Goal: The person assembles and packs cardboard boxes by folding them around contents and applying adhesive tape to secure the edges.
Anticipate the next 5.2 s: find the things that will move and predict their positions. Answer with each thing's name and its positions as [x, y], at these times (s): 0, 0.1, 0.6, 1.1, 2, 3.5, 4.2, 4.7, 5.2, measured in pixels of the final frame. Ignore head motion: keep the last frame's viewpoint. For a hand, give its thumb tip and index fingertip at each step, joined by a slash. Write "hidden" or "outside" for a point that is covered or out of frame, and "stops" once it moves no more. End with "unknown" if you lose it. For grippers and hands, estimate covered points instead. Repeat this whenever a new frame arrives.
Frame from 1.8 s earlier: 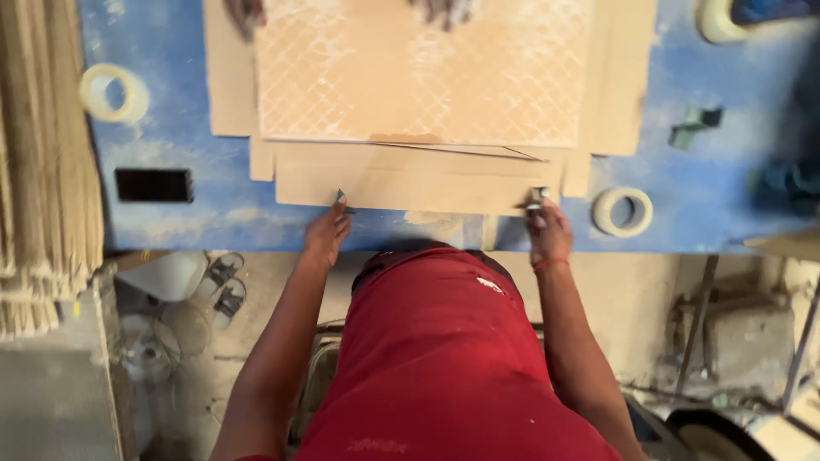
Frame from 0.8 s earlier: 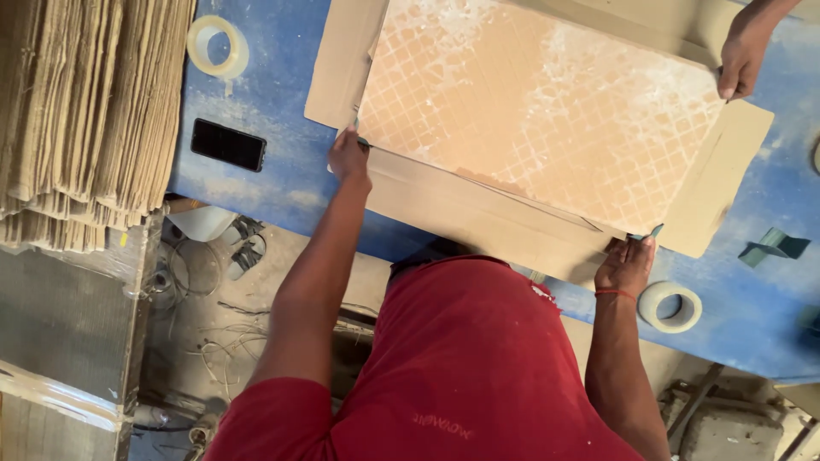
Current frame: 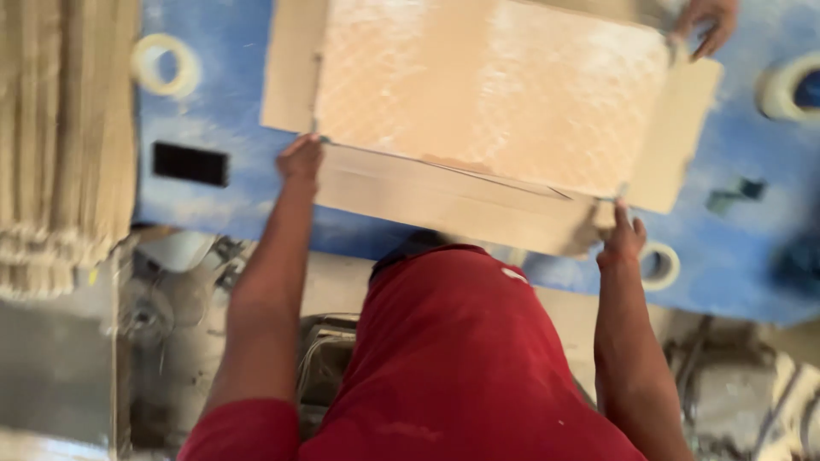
yellow cardboard box: [484, 102] [484, 102] [500, 106] [513, 88] [511, 71] outside outside outside outside
beige patterned tile stack: [489, 87] [489, 87] [489, 87] [489, 87] [489, 87] [510, 437] outside outside outside
left hand: [307, 136]/[299, 140] [307, 137]/[275, 144] [319, 136]/[315, 121] [382, 102]/[320, 118] [369, 152]/[357, 101] unknown
right hand: [623, 200]/[633, 211] [615, 199]/[638, 222] [617, 202]/[626, 199] [614, 195]/[628, 173] [601, 186]/[620, 178] outside outside outside outside

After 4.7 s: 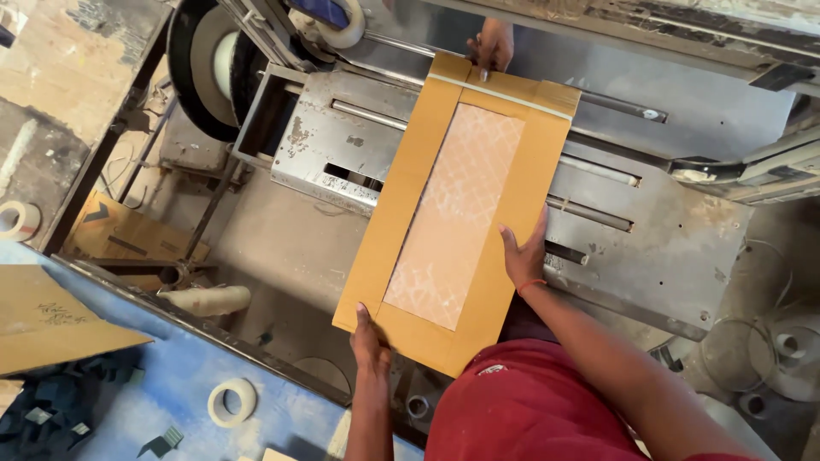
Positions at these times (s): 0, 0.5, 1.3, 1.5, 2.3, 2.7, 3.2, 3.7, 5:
yellow cardboard box: [459, 213] [455, 228] [465, 178] [481, 144] [470, 134] [459, 120] [286, 206] hidden hidden
beige patterned tile stack: [455, 215] [454, 219] [468, 161] [486, 129] [477, 122] [472, 111] hidden hidden hidden
left hand: [359, 305]/[368, 302] [358, 299]/[363, 296] [377, 241]/[375, 240] [406, 193]/[362, 190] [411, 201]/[382, 188] [387, 342]/[367, 333] [347, 390]/[341, 390] [398, 388]/[400, 391] outside
right hand: [501, 227]/[546, 203] [501, 228]/[546, 204] [518, 168]/[559, 145] [524, 175]/[565, 153] [511, 207]/[555, 188] [505, 175]/[541, 154] [233, 364]/[215, 357] [138, 372]/[102, 359] outside

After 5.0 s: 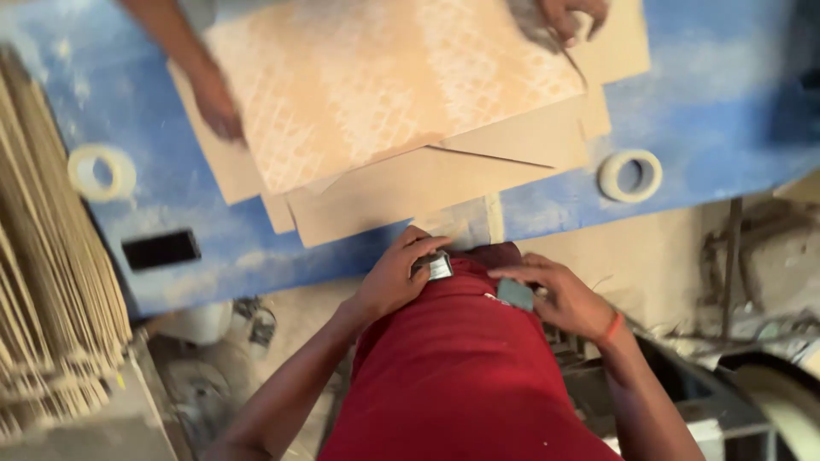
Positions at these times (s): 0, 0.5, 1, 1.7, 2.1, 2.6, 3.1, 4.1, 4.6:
yellow cardboard box: [410, 102] [410, 102] [410, 102] [410, 102] [410, 102] [408, 64] [397, 62] [394, 39] [408, 59]
beige patterned tile stack: [391, 70] [391, 70] [391, 70] [391, 70] [391, 70] [391, 70] [391, 70] [391, 70] [410, 58]
dark green corner protector: [436, 265] [425, 301] [264, 200] [281, 190] [286, 192] hidden hidden hidden hidden
dark green corner protector: [515, 295] [557, 294] [604, 101] [581, 93] [584, 97] hidden hidden hidden hidden
left hand: [426, 268]/[450, 241] [432, 295]/[438, 285] [265, 202]/[259, 198] [278, 186]/[277, 189] [280, 195]/[268, 201] [285, 189]/[282, 178] [310, 146]/[270, 176] [312, 169]/[299, 154] [266, 89]/[266, 89]
right hand: [520, 295]/[494, 268] [585, 309]/[550, 279] [611, 103]/[618, 93] [594, 97]/[587, 92] [594, 95]/[628, 102] [590, 87]/[591, 89] [578, 97]/[574, 76] [562, 83]/[580, 61] [566, 88]/[580, 64]

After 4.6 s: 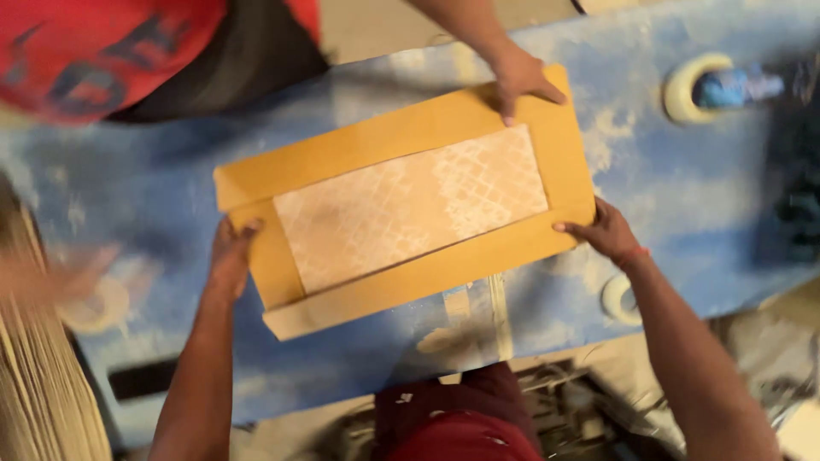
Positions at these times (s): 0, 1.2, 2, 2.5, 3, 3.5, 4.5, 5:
yellow cardboard box: [407, 202] [492, 403] outside outside outside outside outside outside
beige patterned tile stack: [410, 207] [477, 406] outside outside outside outside outside outside
left hand: [257, 223]/[256, 215] [470, 263]/[459, 257] outside outside outside outside/[584, 434] outside/[514, 441] [486, 381]/[474, 353]
right hand: [561, 224]/[572, 197] outside outside outside outside outside outside outside

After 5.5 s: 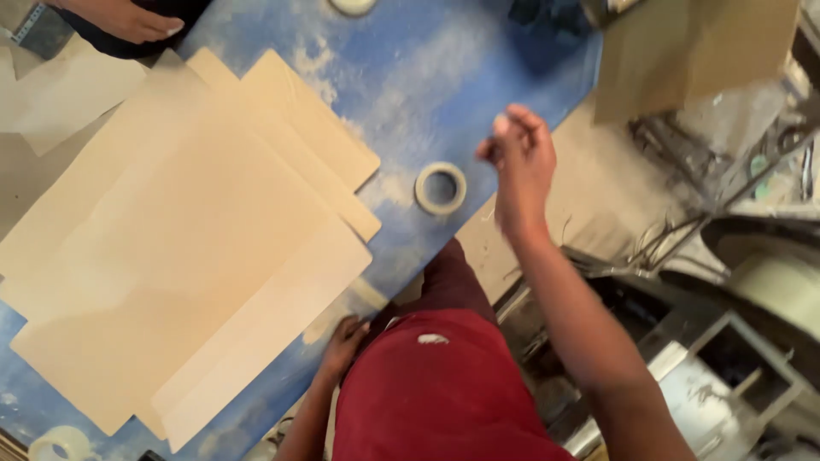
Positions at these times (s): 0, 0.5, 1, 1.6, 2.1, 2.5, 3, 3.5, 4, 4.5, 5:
dark green corner protector: hidden hidden hidden hidden [282, 377] [265, 376] [208, 387] [174, 369] stops
dark green corner protector: hidden hidden [521, 6] [360, 221] [302, 381] outside [348, 267] [362, 181] [351, 192] [356, 188] [362, 176]
left hand: [366, 326]/[358, 316] [380, 344]/[373, 344] [387, 333]/[377, 334] [328, 297]/[344, 280] [264, 383]/[279, 363] [253, 388]/[262, 367] [203, 398]/[209, 387] [171, 372]/[167, 366] [168, 379]/[170, 375] [177, 380]/[176, 376] [171, 377]/[174, 381]
right hand: [499, 133]/[510, 124] [514, 38]/[518, 39] [506, 3]/[511, 2] [374, 209]/[369, 211] [295, 371]/[291, 365] outside [352, 260]/[355, 254] [364, 178]/[365, 175] [356, 188]/[355, 183] [362, 185]/[361, 180] [360, 179]/[394, 156]

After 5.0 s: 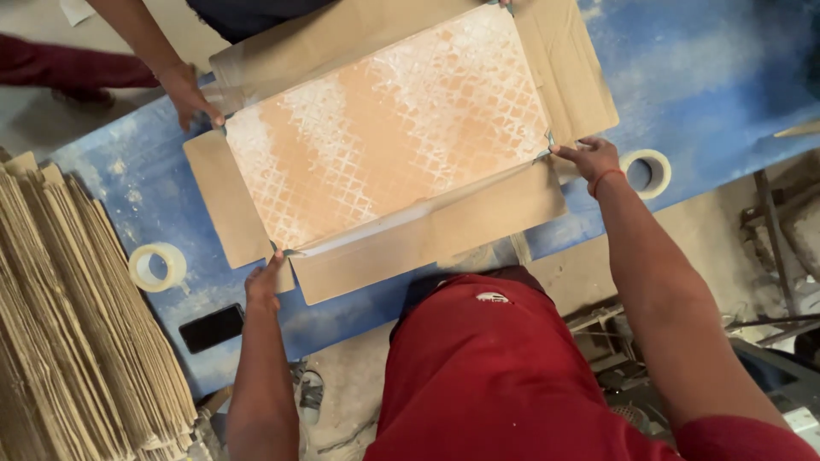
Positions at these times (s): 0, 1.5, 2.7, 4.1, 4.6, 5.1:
yellow cardboard box: [397, 134] [368, 145] [388, 142] [418, 227] [542, 370] outside
beige patterned tile stack: [389, 128] [389, 128] [385, 134] [413, 236] [539, 379] outside
left hand: [281, 252]/[273, 259] [308, 213]/[262, 236] [305, 240]/[268, 213] [279, 214]/[286, 214] unknown
right hand: [553, 148]/[582, 143] [547, 167]/[520, 159] [507, 154]/[532, 109] [519, 270]/[544, 233] outside/[605, 453] outside

